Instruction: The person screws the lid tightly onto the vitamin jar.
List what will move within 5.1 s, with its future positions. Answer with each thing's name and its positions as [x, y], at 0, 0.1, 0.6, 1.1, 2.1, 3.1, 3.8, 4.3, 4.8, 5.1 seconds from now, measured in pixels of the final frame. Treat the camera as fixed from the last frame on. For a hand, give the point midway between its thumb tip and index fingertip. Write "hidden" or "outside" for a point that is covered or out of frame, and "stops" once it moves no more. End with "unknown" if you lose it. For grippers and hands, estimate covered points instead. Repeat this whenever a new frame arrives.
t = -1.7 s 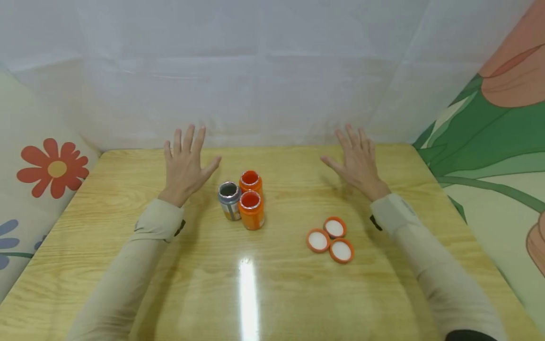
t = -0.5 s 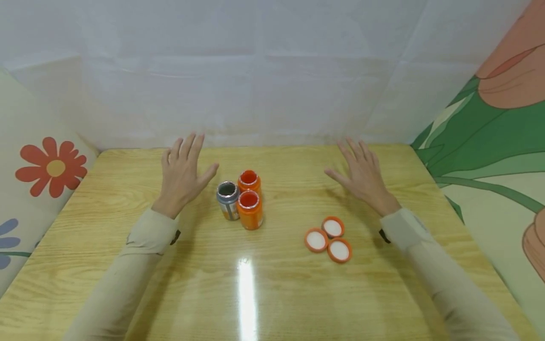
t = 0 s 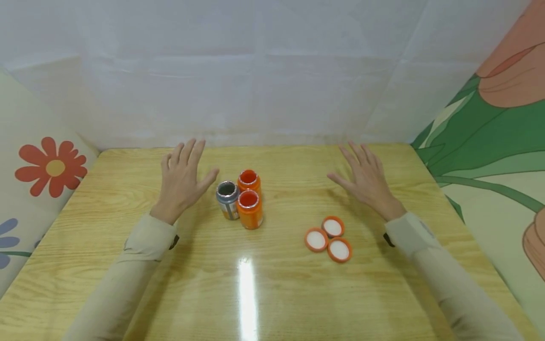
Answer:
left hand: [210, 155] [211, 156] [210, 162] [210, 167] [213, 176] [229, 191] [241, 200] [247, 203] [251, 205] [254, 206]
right hand: [338, 160] [339, 161] [340, 168] [341, 174] [344, 194] [341, 211] [341, 224] [341, 229] [340, 233] [341, 235]

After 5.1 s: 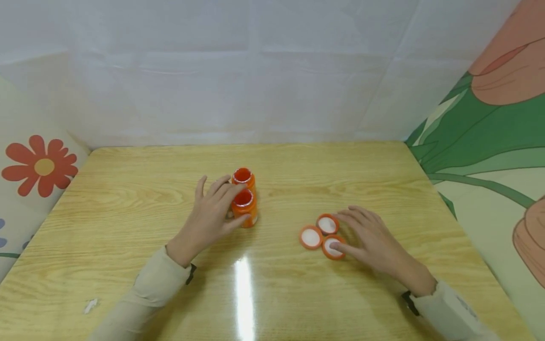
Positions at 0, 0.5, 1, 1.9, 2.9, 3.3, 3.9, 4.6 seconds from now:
orange vitamin jar: [245, 207] [249, 213] [252, 219] [257, 223] [258, 223] stops
orange lid with white liner: [334, 247] [334, 247] [334, 247] [334, 246] [335, 246] [334, 243] [332, 238] [334, 234]
left hand: [249, 205] [253, 211] [258, 215] [262, 222] [260, 222] [262, 226] stops
right hand: [336, 232] [336, 234] [336, 237] [337, 252] [339, 249] [337, 246] [334, 242] [336, 237]

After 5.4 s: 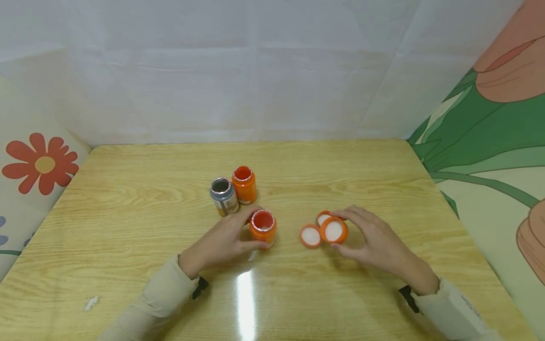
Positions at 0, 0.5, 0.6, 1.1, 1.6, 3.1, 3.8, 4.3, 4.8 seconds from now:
orange vitamin jar: [263, 228] [263, 229] [263, 229] [265, 230] [267, 232] [273, 236] stops
orange lid with white liner: [334, 231] [334, 230] [334, 230] [332, 229] [331, 228] [325, 223] [316, 223] [313, 223] [311, 223]
left hand: [269, 231] [269, 232] [268, 232] [270, 233] [273, 235] [278, 240] [280, 239] unknown
right hand: [335, 232] [336, 232] [336, 232] [336, 231] [334, 231] [325, 227] [317, 225] [313, 226] [310, 228]

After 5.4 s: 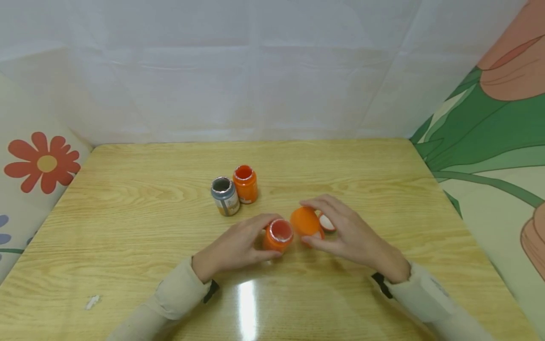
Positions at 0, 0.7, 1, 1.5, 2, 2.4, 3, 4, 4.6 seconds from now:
orange lid with white liner: [305, 221] [293, 223] [290, 225] [289, 226] [289, 227] stops
right hand: [303, 223] [293, 225] [289, 227] [288, 229] [288, 230] stops

